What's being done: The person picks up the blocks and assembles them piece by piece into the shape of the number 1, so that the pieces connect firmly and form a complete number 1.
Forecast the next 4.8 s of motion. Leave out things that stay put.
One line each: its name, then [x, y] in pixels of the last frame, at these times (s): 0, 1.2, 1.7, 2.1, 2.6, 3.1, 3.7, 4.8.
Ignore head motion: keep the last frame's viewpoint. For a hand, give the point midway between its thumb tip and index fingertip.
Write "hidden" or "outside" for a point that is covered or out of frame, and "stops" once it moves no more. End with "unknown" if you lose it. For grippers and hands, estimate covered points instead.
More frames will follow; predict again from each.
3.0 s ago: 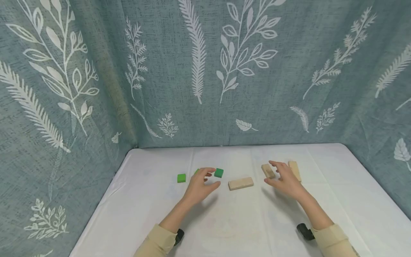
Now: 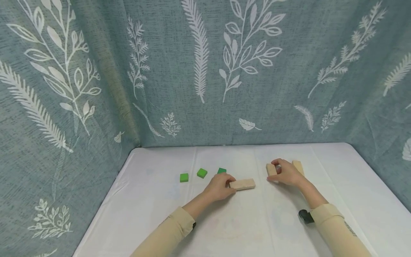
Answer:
long wooden block: [243, 185] [245, 207] [245, 222] [246, 235] [248, 242] [248, 245] stops
left hand: [227, 184] [227, 206] [227, 221] [228, 232] [230, 240] [230, 243] stops

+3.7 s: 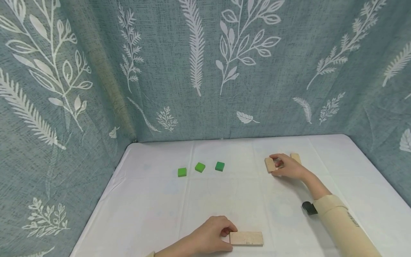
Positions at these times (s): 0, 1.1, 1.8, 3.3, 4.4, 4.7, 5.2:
long wooden block: [270, 165] [268, 166] [262, 175] [244, 208] [244, 219] stops
right hand: [260, 163] [258, 165] [253, 174] [237, 206] [236, 216] stops

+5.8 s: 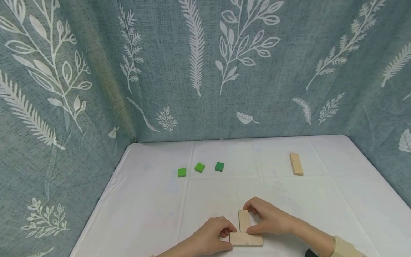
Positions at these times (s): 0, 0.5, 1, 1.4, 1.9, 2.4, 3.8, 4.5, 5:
right hand: [236, 216] [236, 216] [235, 216] [237, 214] [240, 206] [247, 193] [277, 163] [284, 162] [284, 163]

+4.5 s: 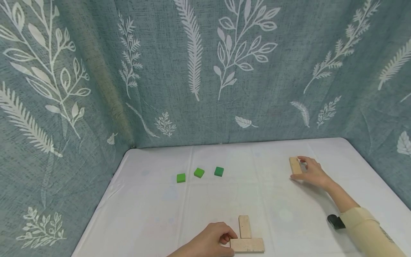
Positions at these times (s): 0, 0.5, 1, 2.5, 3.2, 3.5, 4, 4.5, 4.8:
long wooden block: [295, 167] [296, 167] [296, 168] [295, 167] [293, 167] [288, 169] [279, 173] [272, 175] [268, 177]
right hand: [283, 165] [284, 166] [284, 167] [283, 166] [282, 165] [278, 167] [268, 171] [261, 173] [257, 175]

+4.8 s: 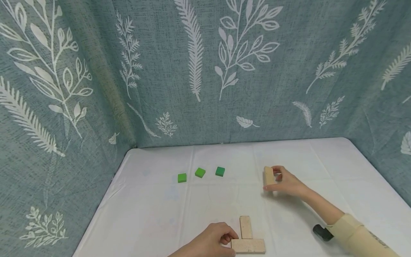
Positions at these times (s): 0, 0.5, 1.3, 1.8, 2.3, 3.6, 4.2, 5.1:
long wooden block: [269, 178] [263, 181] [253, 187] [247, 193] [244, 198] [243, 201] stops
right hand: [258, 175] [252, 179] [243, 184] [237, 189] [233, 193] [232, 197] [232, 194] [233, 193]

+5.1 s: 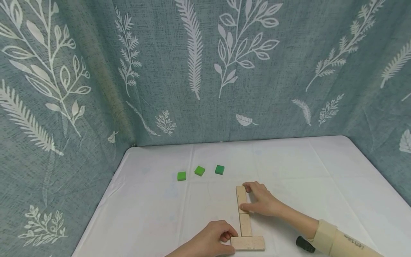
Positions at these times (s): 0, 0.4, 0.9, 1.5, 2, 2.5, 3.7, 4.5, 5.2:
right hand: [233, 192] [232, 187] [234, 181] [229, 175] [224, 172] [221, 169] [213, 170] [214, 170] [218, 167]

